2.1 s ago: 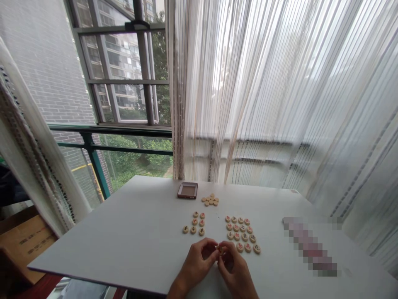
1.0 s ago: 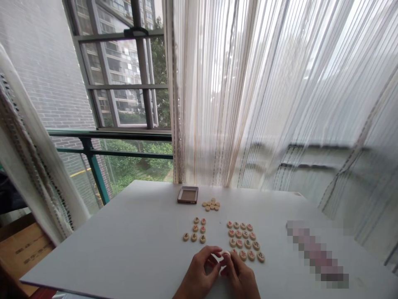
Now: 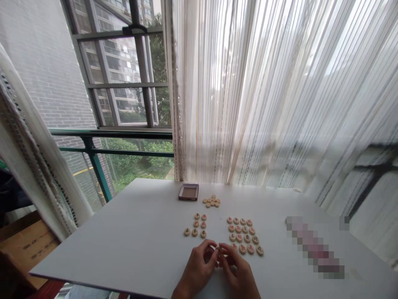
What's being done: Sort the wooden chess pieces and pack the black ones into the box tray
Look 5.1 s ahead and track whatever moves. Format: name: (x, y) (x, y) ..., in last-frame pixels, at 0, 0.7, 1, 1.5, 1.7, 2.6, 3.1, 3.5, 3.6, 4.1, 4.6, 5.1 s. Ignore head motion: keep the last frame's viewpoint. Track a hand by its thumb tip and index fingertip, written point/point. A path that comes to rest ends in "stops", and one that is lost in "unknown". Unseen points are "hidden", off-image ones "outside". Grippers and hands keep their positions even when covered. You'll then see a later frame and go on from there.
round wooden chess piece: (218, 250) (218, 251) (218, 246) (219, 254) (220, 258) (188, 216) (188, 223) stops
round wooden chess piece, red character: (217, 204) (217, 204) (217, 204) (217, 204) (217, 204) (217, 204) (217, 204) (217, 205) (217, 205) (216, 204) (214, 243) (215, 250)
left hand: (221, 251)/(220, 250) (216, 245)/(220, 256) (220, 251)/(221, 246) (224, 263)/(224, 254) (226, 262)/(223, 256) (189, 216)/(188, 218) (189, 217)/(189, 219) (188, 216)/(188, 219) (187, 215)/(188, 219) (186, 212)/(188, 217) (207, 241)/(209, 247) (214, 248)/(215, 248)
right hand: (222, 257)/(218, 246) (219, 258)/(217, 247) (222, 256)/(218, 243) (221, 255)/(217, 252) (223, 253)/(218, 256) (221, 253)/(217, 257) (219, 255)/(216, 258) (212, 204)/(212, 201) (214, 202)/(214, 197) (212, 208)/(213, 202) (214, 245)/(211, 243) (215, 254)/(209, 245)

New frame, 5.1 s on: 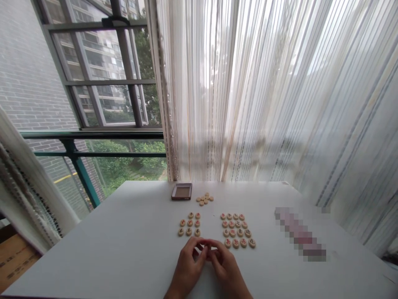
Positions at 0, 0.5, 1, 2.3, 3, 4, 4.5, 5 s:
left hand: (208, 246)/(209, 245) (209, 249)/(210, 242) (210, 251)/(210, 243) (211, 253)/(212, 250) (209, 247)/(207, 253) (208, 249)/(210, 250) (209, 255)/(212, 252) (211, 258)/(211, 250)
right hand: (209, 251)/(203, 242) (212, 248)/(207, 238) (211, 246)/(207, 244) (211, 247)/(209, 251) (204, 256)/(203, 250) (207, 252)/(205, 247) (210, 249)/(207, 252) (211, 248)/(208, 250)

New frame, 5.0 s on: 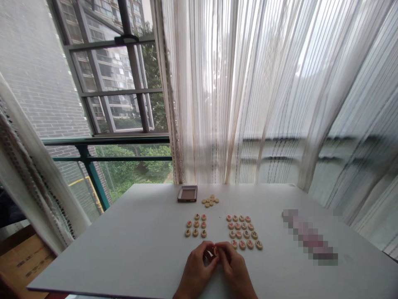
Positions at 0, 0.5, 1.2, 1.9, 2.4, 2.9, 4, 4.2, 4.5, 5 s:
round wooden chess piece, red character: (215, 251) (215, 252) (196, 234) (181, 224) stops
round wooden chess piece, red character: (216, 200) (216, 200) (216, 200) (216, 200) (216, 200) hidden (217, 243) stops
left hand: (217, 258)/(217, 250) (215, 258)/(216, 253) (197, 237)/(196, 232) (182, 225)/(182, 221) (182, 224)/(181, 217) (179, 221)/(180, 219) (216, 246)/(218, 242) stops
right hand: (218, 248)/(214, 250) (217, 249)/(212, 251) (217, 248)/(213, 248) (214, 251)/(212, 253) (217, 208)/(215, 205) unknown

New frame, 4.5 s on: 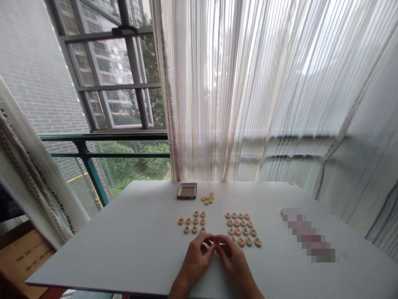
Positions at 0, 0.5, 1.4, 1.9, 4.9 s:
left hand: (215, 245)/(218, 241) (217, 245)/(218, 239) (218, 248)/(218, 240) (216, 253)/(219, 244) (219, 253)/(219, 244)
right hand: (217, 245)/(214, 239) (219, 243)/(215, 237) (218, 245)/(213, 238) (215, 245)/(218, 249) (221, 242)/(218, 246)

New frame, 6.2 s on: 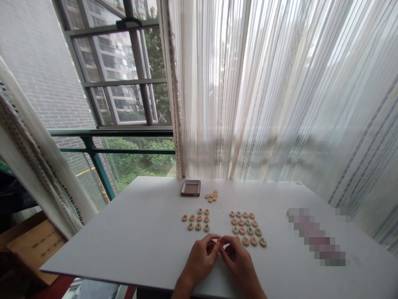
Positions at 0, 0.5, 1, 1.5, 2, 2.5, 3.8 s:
round wooden chess piece, red character: (219, 243) (220, 244) (216, 246) (204, 234) (197, 238) (197, 236) (205, 237)
left hand: (221, 243)/(223, 238) (223, 250)/(224, 242) (217, 250)/(217, 243) (206, 237)/(205, 231) (198, 240)/(197, 235) (197, 239)/(198, 235) (200, 241)/(204, 233)
right hand: (221, 247)/(221, 244) (223, 244)/(222, 243) (226, 242)/(223, 242) (224, 246)/(220, 246) (223, 247)/(221, 246) (222, 249)/(218, 247) (215, 198)/(214, 193)

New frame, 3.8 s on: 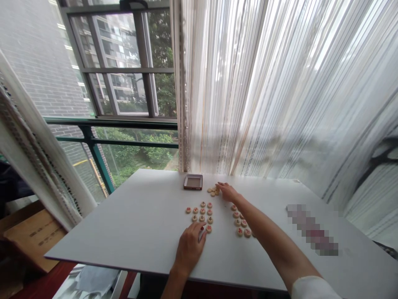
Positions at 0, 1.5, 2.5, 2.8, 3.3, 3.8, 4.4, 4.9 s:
round wooden chess piece, black character: (218, 185) (225, 240) (227, 243) (228, 239) (227, 239) (226, 243) (228, 238) (228, 244)
left hand: (204, 232)/(208, 225) (226, 239)/(225, 236) (229, 247)/(230, 241) (228, 243)/(228, 237) (228, 243)/(226, 238) (227, 240)/(225, 244) (229, 240)/(227, 234) (231, 248)/(230, 248)
right hand: (217, 192)/(216, 187) (225, 244)/(224, 239) (228, 240)/(228, 244) (230, 237)/(227, 238) (226, 246)/(225, 239) (223, 248)/(224, 246) (229, 244)/(224, 235) (226, 241)/(229, 248)

